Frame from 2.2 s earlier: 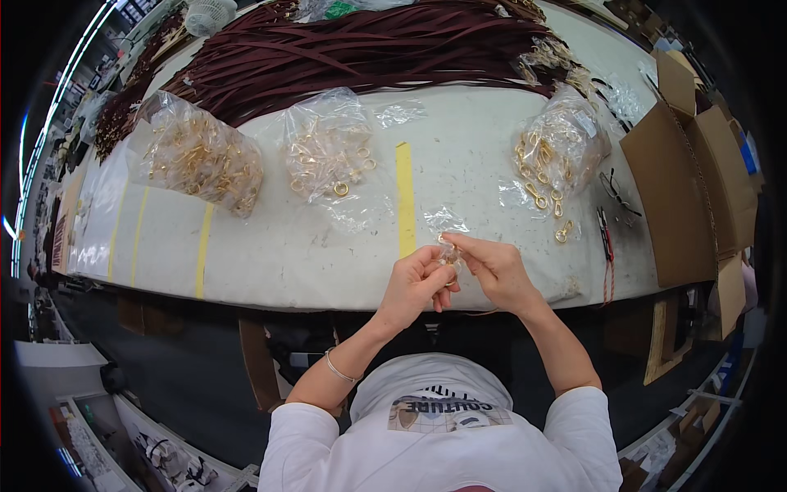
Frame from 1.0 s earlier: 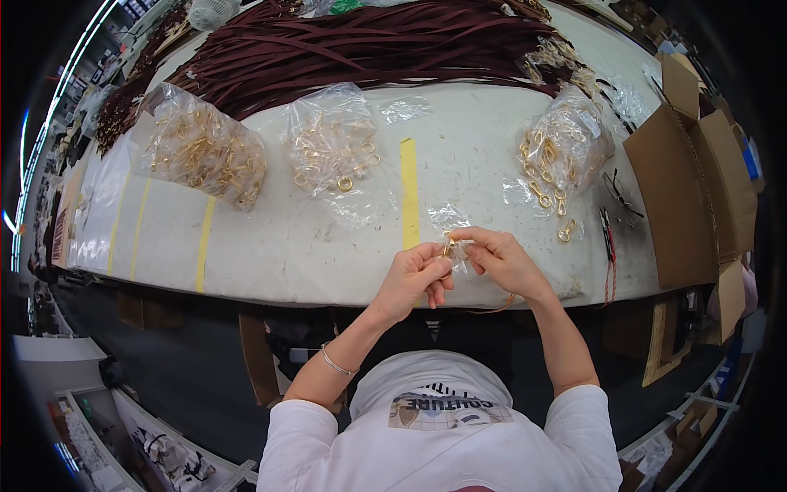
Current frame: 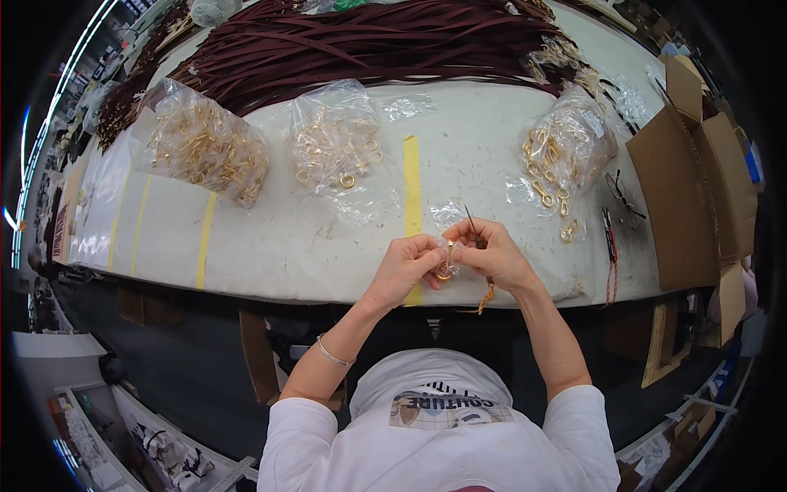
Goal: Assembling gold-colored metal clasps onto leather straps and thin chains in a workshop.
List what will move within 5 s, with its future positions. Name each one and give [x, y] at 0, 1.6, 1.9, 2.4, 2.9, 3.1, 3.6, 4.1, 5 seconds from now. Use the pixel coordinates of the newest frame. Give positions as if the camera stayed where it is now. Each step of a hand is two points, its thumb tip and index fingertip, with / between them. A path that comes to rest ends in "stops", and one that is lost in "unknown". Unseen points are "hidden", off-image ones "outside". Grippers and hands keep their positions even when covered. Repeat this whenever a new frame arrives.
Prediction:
awl with orange cord: [478, 240] hidden [486, 206] [489, 222] [487, 230] [488, 204] [498, 176] [431, 227] [500, 252]
gold swivel clasp: [448, 260] [455, 243] [457, 245] [459, 246] [463, 237] [465, 219] [449, 221] [465, 206] [463, 228]
small clear plastic wrapper: [446, 256] [450, 225] [457, 223] [458, 223] [461, 220] [458, 209] [423, 171] [387, 234] [429, 221]
left hand: [443, 251]/[450, 257] [429, 249]/[446, 230] [443, 256]/[455, 218] [441, 258]/[454, 226] [447, 255]/[459, 222] [464, 232]/[471, 202] [422, 189]/[429, 189] [388, 228]/[399, 227] [435, 218]/[447, 211]
right hand: [451, 251]/[447, 240] [474, 254]/[468, 242] [477, 227]/[472, 208] [481, 235]/[480, 229] [486, 237]/[486, 235] [489, 214]/[491, 216] [480, 191]/[483, 191] [453, 228]/[449, 219] [478, 236]/[492, 239]

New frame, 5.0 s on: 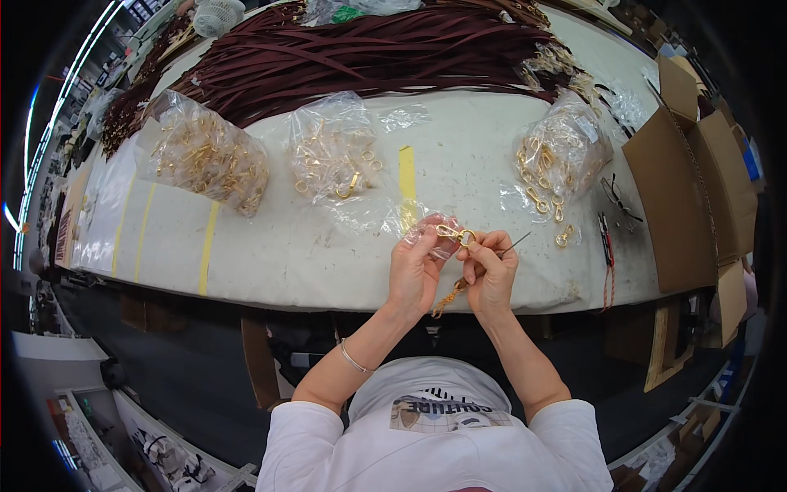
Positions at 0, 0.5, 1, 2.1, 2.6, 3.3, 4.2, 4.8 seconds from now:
awl with orange cord: [494, 258] [478, 239] [477, 247] hidden [478, 254] hidden [487, 246] [488, 254]
gold swivel clasp: [456, 235] [446, 243] [450, 234] [451, 251] [453, 250] [453, 244] [458, 260] [451, 258]
small clear plastic wrapper: [424, 229] [434, 219] [441, 224] [444, 258] [455, 247] [449, 245] [453, 257] [451, 252]
left hand: [430, 226]/[442, 219] [440, 233]/[452, 237] [446, 235]/[457, 235] [445, 260]/[449, 248] [445, 257]/[454, 260] [451, 253]/[449, 237] [455, 256]/[460, 254] [444, 249]/[446, 260]
right hand: [473, 243]/[487, 246] [453, 235]/[455, 231] [456, 235]/[456, 236] [463, 263]/[443, 240] [468, 252]/[452, 234] [475, 253]/[458, 235] [461, 255]/[461, 246] [464, 249]/[464, 249]

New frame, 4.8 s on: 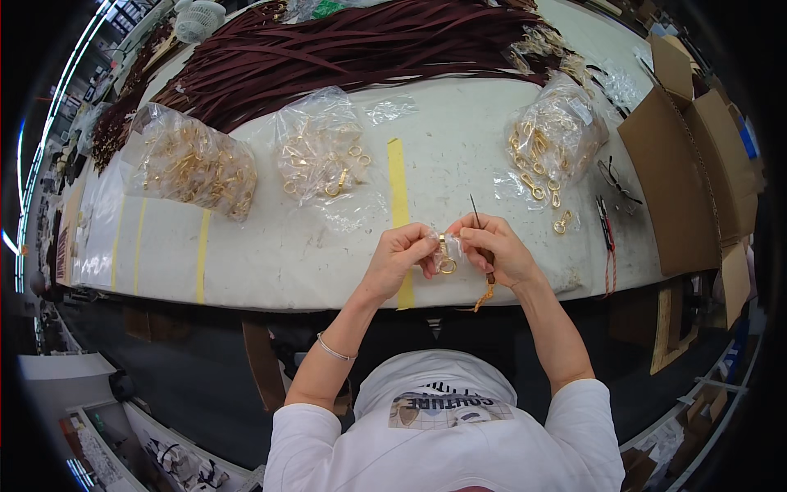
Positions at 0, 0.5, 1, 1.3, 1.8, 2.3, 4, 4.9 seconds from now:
awl with orange cord: [483, 246] [475, 253] [574, 216] [539, 215] [494, 230] [492, 207] [491, 235] [495, 253]
gold swivel clasp: [445, 252] [438, 245] [342, 179] hidden hidden hidden hidden hidden
gold swivel clasp: [562, 221] [562, 221] [541, 221] [531, 221] [456, 214] [451, 219] [448, 223] [457, 233]
small clear plastic wrapper: [445, 246] [424, 233] hidden hidden hidden hidden hidden hidden
small clear plastic wrapper: hidden hidden hidden hidden [461, 221] [446, 213] [409, 202] [408, 214]
left hand: [438, 243]/[440, 255] [419, 234]/[420, 227] [320, 198]/[337, 190] [408, 222]/[409, 205] [450, 226]/[451, 222] [440, 225]/[439, 210] [419, 209]/[433, 220] [405, 208]/[426, 217]
right hand: [458, 242]/[458, 243] [451, 255]/[454, 258] [547, 222]/[552, 211] [531, 222]/[537, 210] [474, 211]/[486, 211] [460, 213]/[458, 204] [462, 228]/[466, 224] [469, 242]/[479, 240]

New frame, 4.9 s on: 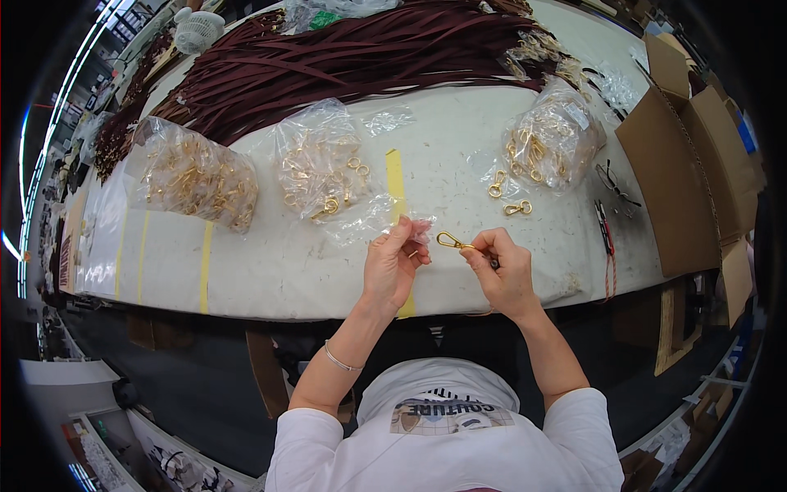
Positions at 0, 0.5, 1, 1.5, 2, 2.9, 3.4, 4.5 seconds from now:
awl with orange cord: [493, 261] [480, 250] [472, 260] [475, 264] [464, 247] [465, 254] [465, 258] [486, 186]
gold swivel clasp: [454, 242] [443, 237] [438, 242] [418, 248] [431, 255] [437, 255] [438, 256] hidden
small clear plastic wrapper: [406, 224] [423, 222] [425, 219] [417, 229] [429, 260] [434, 253] [433, 252] hidden
left hand: [403, 219]/[424, 227] [435, 238]/[445, 239] [433, 246]/[441, 240] [416, 243]/[420, 242] [430, 254]/[434, 258] [435, 262]/[441, 255] [433, 260]/[443, 260] [375, 226]/[393, 220]
right hand: [467, 250]/[477, 249] [453, 245]/[451, 231] [452, 245]/[451, 246] [449, 259]/[438, 251] [435, 245]/[431, 239] [456, 254]/[436, 233] [469, 257]/[449, 239] [498, 201]/[495, 186]

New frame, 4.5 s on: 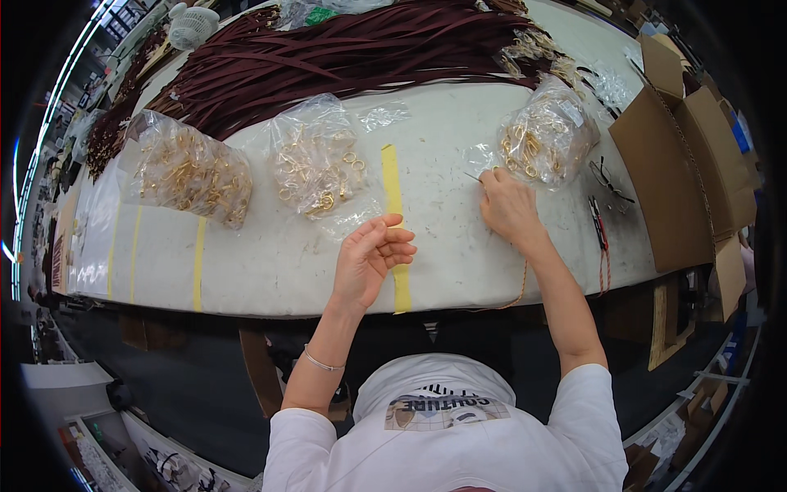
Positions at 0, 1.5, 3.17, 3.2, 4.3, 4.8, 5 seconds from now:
awl with orange cord: [481, 182] [454, 193] [484, 271] [484, 271] [475, 268] [466, 258] [471, 249]
gold swivel clasp: [491, 180] [491, 180] [439, 256] [439, 256] [434, 256] [425, 239] [425, 245]
small clear plastic wrapper: hidden [363, 199] [399, 244] [399, 244] [404, 244] [405, 242] [404, 235]
left hand: [371, 221]/[389, 215] [357, 205]/[364, 199] [368, 226]/[400, 221] [369, 226]/[400, 221] [372, 227]/[406, 222] [420, 239]/[438, 240] [423, 244]/[439, 246]
right hand: [492, 196]/[489, 182] [448, 209]/[448, 204] [454, 263]/[458, 259] [453, 263]/[458, 259] [448, 262]/[451, 258] [435, 252]/[442, 253] [437, 246]/[443, 246]

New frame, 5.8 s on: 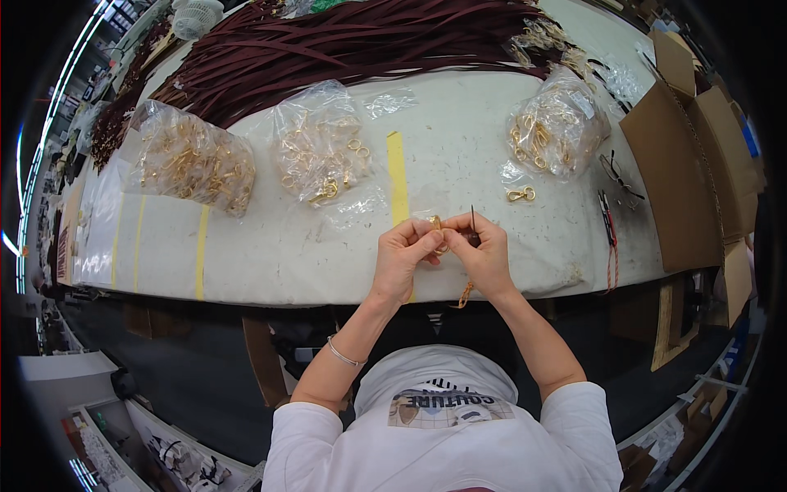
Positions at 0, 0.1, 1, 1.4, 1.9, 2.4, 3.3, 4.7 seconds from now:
awl with orange cord: [473, 239] [473, 239] hidden hidden hidden [467, 254] [546, 225] [493, 171]
gold swivel clasp: [438, 234] [437, 234] [445, 239] [451, 245] [449, 248] [448, 249] hidden hidden
small clear plastic wrapper: [428, 224] [425, 223] [437, 251] [444, 250] [443, 248] [439, 246] hidden hidden
left hand: [436, 233]/[439, 232] [435, 232]/[438, 233] [443, 253]/[447, 250] [445, 258]/[448, 253] [447, 256]/[450, 260] [443, 255]/[449, 252] [393, 341]/[413, 327] outside
right hand: [448, 232]/[445, 230] [446, 233]/[443, 231] [461, 253]/[444, 240] [465, 260]/[440, 238] [462, 250]/[441, 233] [473, 256]/[452, 234] [532, 222]/[525, 201] [502, 186]/[495, 181]

